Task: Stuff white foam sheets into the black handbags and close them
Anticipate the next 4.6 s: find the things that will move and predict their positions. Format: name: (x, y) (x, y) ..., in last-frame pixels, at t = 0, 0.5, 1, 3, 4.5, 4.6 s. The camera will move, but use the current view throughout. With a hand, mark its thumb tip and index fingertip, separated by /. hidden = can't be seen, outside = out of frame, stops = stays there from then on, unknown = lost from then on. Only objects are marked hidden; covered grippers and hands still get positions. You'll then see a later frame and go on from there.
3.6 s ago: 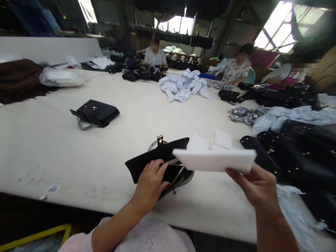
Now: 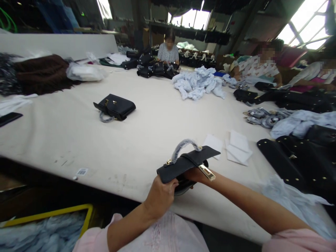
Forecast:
black handbag with gold clasp: (185, 169) (182, 170) (179, 171) stops
left hand: (174, 180)/(178, 184) (172, 180)/(176, 184) (172, 175)/(175, 180) (201, 168)/(204, 170) (195, 167)/(196, 168) (191, 169)/(192, 171)

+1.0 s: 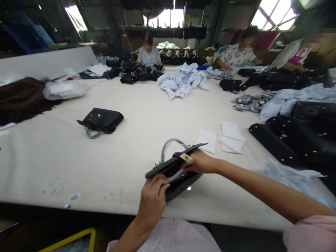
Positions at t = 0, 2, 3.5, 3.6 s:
left hand: (166, 183)/(169, 187) (195, 168)/(198, 170) (189, 168)/(190, 170) (184, 172)/(186, 173)
right hand: (184, 172)/(183, 173) (203, 168)/(199, 163) (201, 167)/(200, 165) (201, 167)/(201, 165)

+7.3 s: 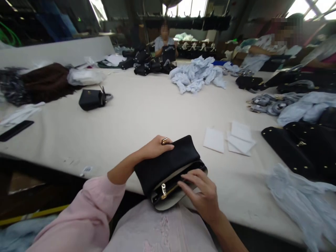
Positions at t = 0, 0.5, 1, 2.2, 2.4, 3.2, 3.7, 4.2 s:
black handbag with gold clasp: (171, 172) (166, 172) (180, 167) (165, 161) (166, 162) (171, 165) (172, 162) (172, 166)
white foam sheet: (214, 139) (214, 139) (214, 139) (214, 139) (214, 139) (214, 139) (223, 131) (202, 152)
left hand: (175, 148)/(171, 153) (163, 149)/(164, 151) (159, 175)/(169, 161) (162, 159)/(165, 149) (169, 163)/(165, 152) (170, 171)/(170, 152) (175, 178)/(183, 172) (171, 181)/(179, 182)
right hand: (182, 183)/(182, 177) (164, 199)/(168, 195) (195, 166)/(194, 164) (188, 166)/(175, 154) (190, 167)/(180, 160) (210, 144)/(222, 138) (219, 140)/(222, 135) (203, 158)/(200, 156)

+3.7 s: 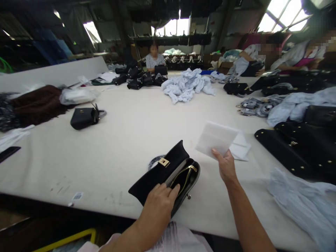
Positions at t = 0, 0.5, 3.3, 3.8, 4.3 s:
black handbag with gold clasp: (167, 179) (168, 184) (173, 181) (175, 189) (175, 189)
white foam sheet: (216, 140) (197, 166) hidden (169, 186) (168, 189)
left hand: (172, 197)/(180, 188) (168, 201)/(176, 201) (158, 190)/(163, 193) (156, 188)/(161, 192) (156, 187)/(157, 195)
right hand: (213, 150)/(216, 143) (198, 173)/(195, 170) (181, 187)/(178, 187) (180, 192)/(180, 196) unknown

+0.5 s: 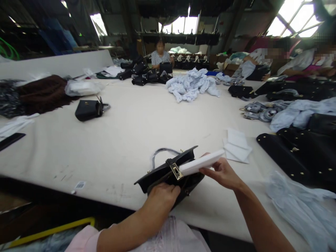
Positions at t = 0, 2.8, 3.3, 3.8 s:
black handbag with gold clasp: (171, 178) (175, 177) (177, 184) (177, 184)
white foam sheet: (201, 163) hidden (171, 181) (170, 183)
left hand: (170, 195)/(178, 195) (161, 184)/(166, 186) (159, 182)/(163, 185) (159, 181)/(160, 188)
right hand: (201, 169)/(199, 167) (183, 183)/(179, 183) (182, 187)/(182, 191) unknown

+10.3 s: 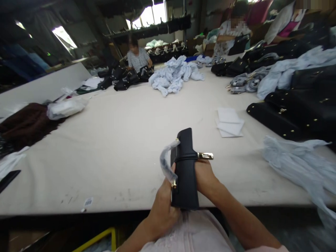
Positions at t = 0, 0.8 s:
black handbag with gold clasp: (185, 169) (171, 160)
left hand: (183, 192)/(176, 165) (156, 168)/(159, 176)

